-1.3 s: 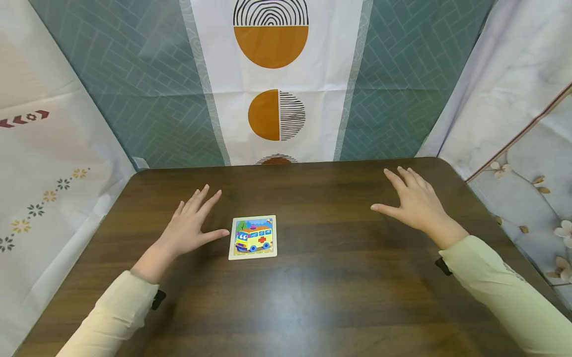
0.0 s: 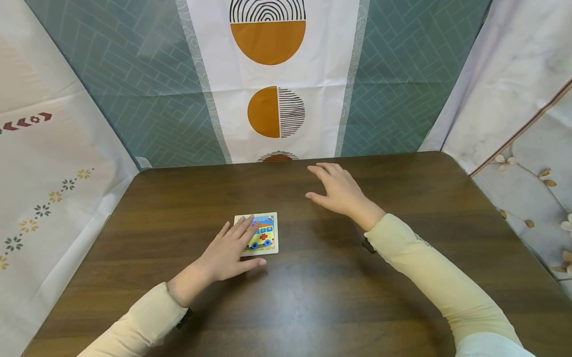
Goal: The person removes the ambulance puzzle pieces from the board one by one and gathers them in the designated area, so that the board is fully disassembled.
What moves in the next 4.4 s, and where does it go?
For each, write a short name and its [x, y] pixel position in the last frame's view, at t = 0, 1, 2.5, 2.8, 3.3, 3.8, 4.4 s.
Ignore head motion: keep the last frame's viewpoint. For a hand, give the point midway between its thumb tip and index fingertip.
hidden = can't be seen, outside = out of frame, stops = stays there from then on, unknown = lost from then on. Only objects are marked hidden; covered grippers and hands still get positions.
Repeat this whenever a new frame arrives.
right hand: [306, 181] [267, 200] [239, 218] stops

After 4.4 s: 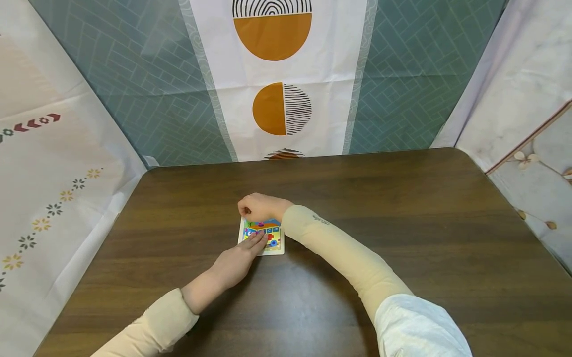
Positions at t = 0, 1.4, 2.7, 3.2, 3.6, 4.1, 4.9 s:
green and blue corner puzzle piece: [249, 223] [249, 223] [251, 220] [258, 211] [274, 207] [302, 206] [330, 210]
left hand: [257, 247] [257, 248] [257, 248] [256, 249] [259, 249] [266, 253] [268, 258]
right hand: [242, 218] [243, 220] [248, 217] [253, 208] [271, 204] [300, 201] [329, 206]

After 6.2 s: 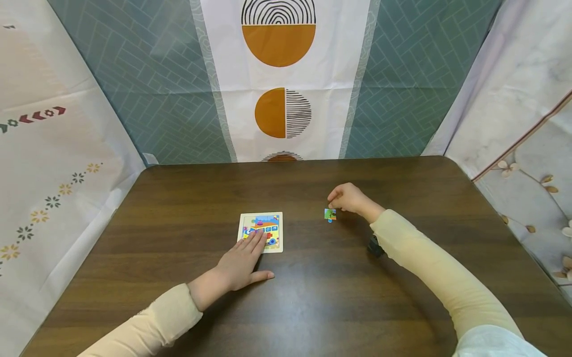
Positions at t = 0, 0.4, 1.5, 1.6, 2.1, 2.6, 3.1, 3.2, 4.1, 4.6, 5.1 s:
right hand: [327, 204] [315, 200] [264, 212] [261, 214] [254, 217] [254, 218] [255, 218] stops

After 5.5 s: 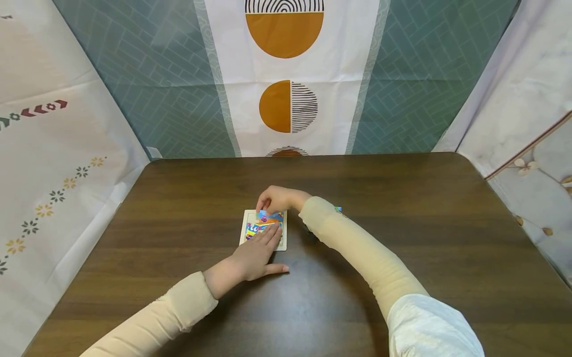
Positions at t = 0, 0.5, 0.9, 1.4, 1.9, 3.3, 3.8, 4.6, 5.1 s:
blue and orange edge puzzle piece: [265, 215] [265, 215] [265, 215] [265, 215] [265, 215] [264, 213] [264, 209] [295, 197] [323, 198]
right hand: [261, 214] [259, 212] [259, 212] [260, 211] [259, 212] [258, 209] [257, 204] [288, 190] [318, 192]

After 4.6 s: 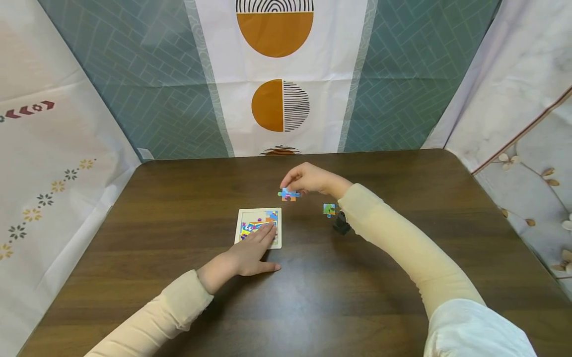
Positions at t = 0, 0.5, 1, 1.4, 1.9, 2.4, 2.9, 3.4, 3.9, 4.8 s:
blue and orange edge puzzle piece: [289, 194] [317, 196] [342, 201] [351, 205] stops
right hand: [282, 188] [312, 190] [338, 196] [346, 200] [347, 203] [347, 202] [345, 195] [325, 190] [303, 195] [270, 212]

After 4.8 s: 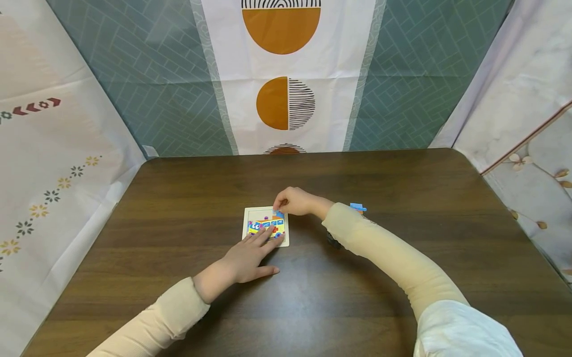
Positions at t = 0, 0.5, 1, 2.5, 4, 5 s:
blue and orange corner puzzle piece: [279, 215] [279, 215] [279, 216] [278, 211] [338, 197] [383, 208]
right hand: [274, 211] [273, 214] [273, 215] [274, 207] [335, 192] [381, 202]

